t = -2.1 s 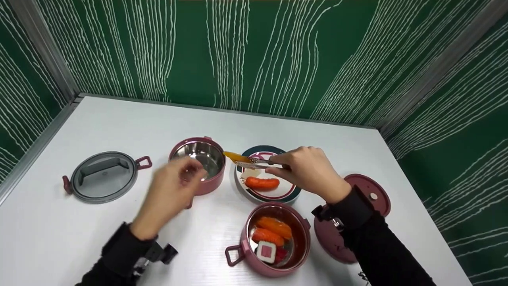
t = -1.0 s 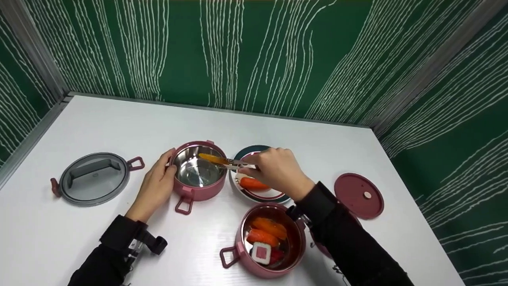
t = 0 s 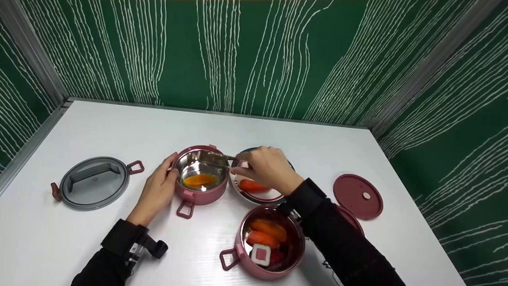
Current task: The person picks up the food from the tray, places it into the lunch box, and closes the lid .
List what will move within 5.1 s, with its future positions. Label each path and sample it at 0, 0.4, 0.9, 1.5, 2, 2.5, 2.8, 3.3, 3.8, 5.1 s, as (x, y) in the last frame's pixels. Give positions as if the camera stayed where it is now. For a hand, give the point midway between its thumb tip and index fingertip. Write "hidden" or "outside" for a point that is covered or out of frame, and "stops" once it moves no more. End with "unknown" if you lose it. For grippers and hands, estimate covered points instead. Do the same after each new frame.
metal tongs: (225, 162) (256, 165) (279, 179) (280, 184) (282, 186) (279, 186) (280, 184) (277, 168) (246, 160) (218, 166)
orange-red sausage: (253, 186) (253, 186) (253, 186) (253, 186) (257, 185) (256, 184) (258, 183) (254, 163) (222, 157) (196, 172)
right hand: (245, 166) (270, 168) (293, 183) (294, 188) (297, 192) (293, 190) (296, 189) (290, 171) (261, 164) (235, 169)

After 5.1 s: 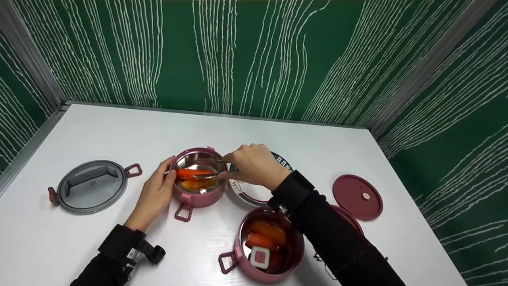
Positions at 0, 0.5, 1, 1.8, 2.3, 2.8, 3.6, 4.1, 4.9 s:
metal tongs: (216, 168) (243, 154) (265, 158) (266, 161) (270, 167) (270, 176) (274, 176) (271, 168) (223, 175)
pale white food slice: (245, 175) (245, 175) (245, 175) (245, 175) (245, 175) (245, 175) (246, 173) (242, 165) (197, 176)
right hand: (233, 171) (257, 156) (277, 163) (279, 166) (284, 173) (283, 180) (288, 179) (286, 170) (244, 177)

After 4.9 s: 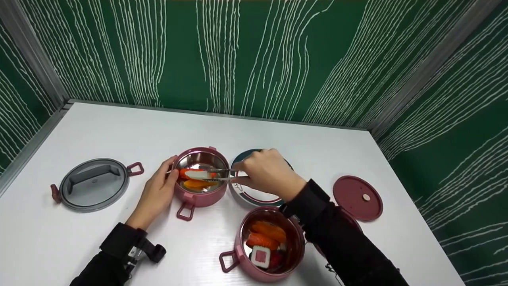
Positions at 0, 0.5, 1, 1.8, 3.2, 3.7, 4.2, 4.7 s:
metal tongs: (225, 174) (220, 178) (233, 165) (259, 160) (268, 171) (268, 173) (268, 172) (269, 168)
pale white food slice: (198, 175) (201, 190) stops
right hand: (245, 177) (240, 180) (249, 167) (270, 166) (281, 174) (279, 176) (281, 177) (281, 171)

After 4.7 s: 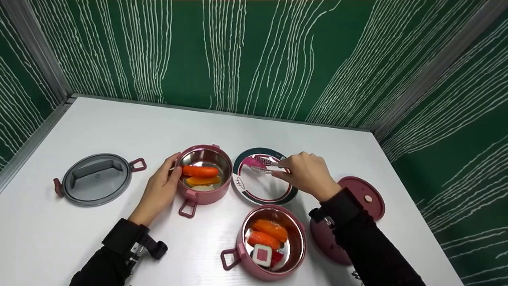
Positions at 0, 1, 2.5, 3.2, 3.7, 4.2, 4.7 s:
metal tongs: (272, 167) (237, 159) (227, 160) (265, 144) (301, 148) (306, 157) (304, 161)
pink and white food slice: (253, 162) (217, 153) (207, 164) stops
right hand: (284, 171) (251, 161) (244, 164) (283, 152) (317, 154) (322, 164) (317, 171)

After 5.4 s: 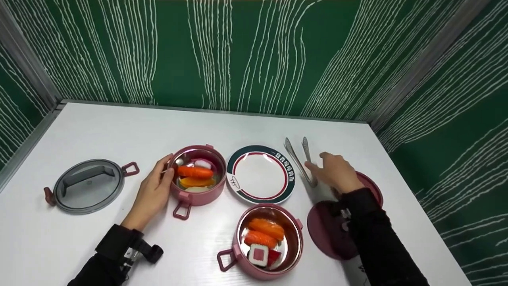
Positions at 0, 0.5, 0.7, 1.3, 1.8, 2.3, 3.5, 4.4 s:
left hand: (183, 160) (183, 160) (182, 160) (184, 163) (247, 218) (262, 237) (257, 233) (256, 233)
right hand: (323, 160) (350, 193) (358, 206) (364, 223) (361, 217) (314, 233) (330, 227) (366, 221)

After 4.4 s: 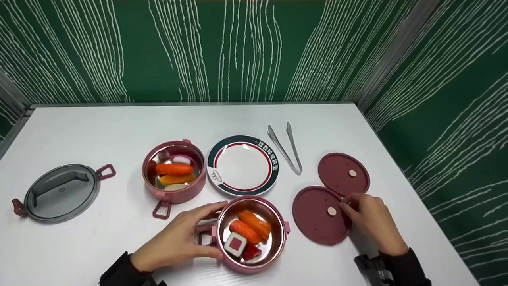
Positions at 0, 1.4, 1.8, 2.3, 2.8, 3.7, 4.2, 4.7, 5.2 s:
round maroon inner lid: (321, 215) (269, 222) (252, 228) stops
right hand: (352, 204) (282, 187) (264, 191) (258, 195) (284, 219) (282, 226) stops

